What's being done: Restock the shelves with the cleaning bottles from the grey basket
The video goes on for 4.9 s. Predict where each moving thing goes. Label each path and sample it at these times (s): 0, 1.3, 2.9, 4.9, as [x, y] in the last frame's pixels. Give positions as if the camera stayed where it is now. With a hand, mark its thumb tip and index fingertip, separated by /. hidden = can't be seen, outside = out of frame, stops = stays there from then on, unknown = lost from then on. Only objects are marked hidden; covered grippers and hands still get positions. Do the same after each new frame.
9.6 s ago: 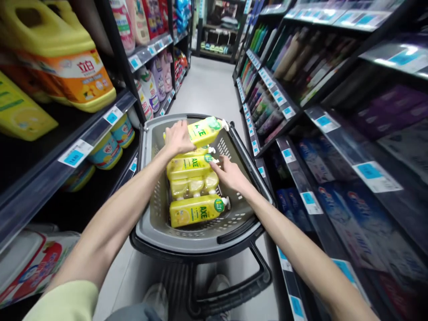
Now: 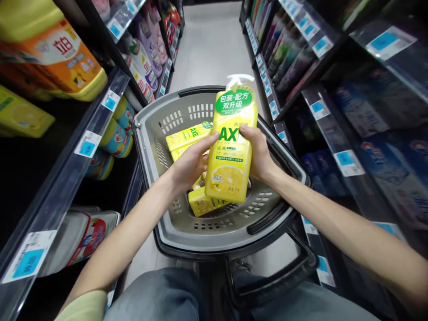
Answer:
yellow AXE pump bottle with large green sticker: [231, 147] [219, 155] [42, 135] [70, 120]
left hand: [224, 131]/[232, 135] [210, 134]/[228, 130] [7, 97]/[36, 105] [63, 122]/[55, 112]

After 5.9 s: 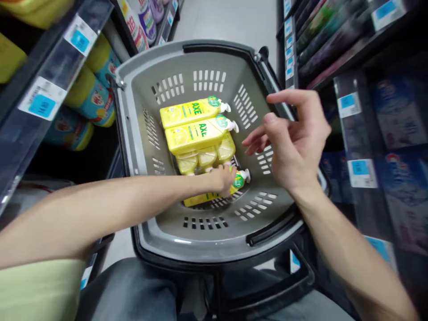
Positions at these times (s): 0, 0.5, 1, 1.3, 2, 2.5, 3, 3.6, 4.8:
yellow AXE pump bottle with round No.1 sticker: [211, 191] [214, 192] [208, 186] [209, 192] [234, 101] [214, 119] [214, 137] [214, 141] [215, 141]
left hand: [235, 200]/[233, 169] [220, 204]/[231, 179] [229, 192]/[237, 177] [228, 197]/[236, 175] outside [222, 63]/[224, 89] [218, 94]/[217, 108] [222, 98]/[220, 109] [215, 96]/[218, 104]
right hand: [264, 116]/[268, 104] [258, 123]/[262, 105] [265, 118]/[269, 91] [263, 121]/[266, 94] [224, 125]/[211, 100] [215, 99]/[202, 108] [223, 101]/[197, 118] [221, 104]/[197, 120] [223, 106]/[198, 120]

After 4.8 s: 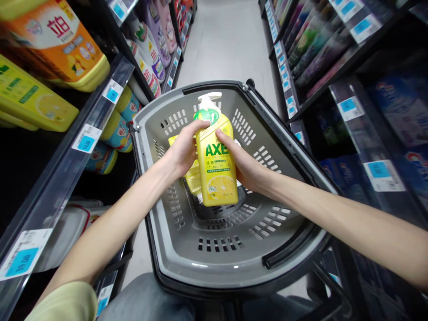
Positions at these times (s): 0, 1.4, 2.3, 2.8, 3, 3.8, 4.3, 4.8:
yellow AXE pump bottle with round No.1 sticker: [216, 157] [216, 158] [216, 159] [217, 160] [217, 160] [217, 160] [217, 159] [207, 145]
left hand: [212, 122]/[217, 126] [216, 120]/[222, 129] [209, 116]/[219, 125] [212, 114]/[221, 127] [213, 114]/[221, 129] [218, 118]/[223, 130] [220, 121]/[222, 131] [206, 106]/[221, 120]
right hand: [219, 129]/[201, 141] [218, 130]/[201, 141] [216, 133]/[199, 145] [218, 132]/[200, 144] [218, 132]/[199, 144] [218, 133]/[199, 144] [220, 130]/[201, 142] [228, 123]/[212, 133]

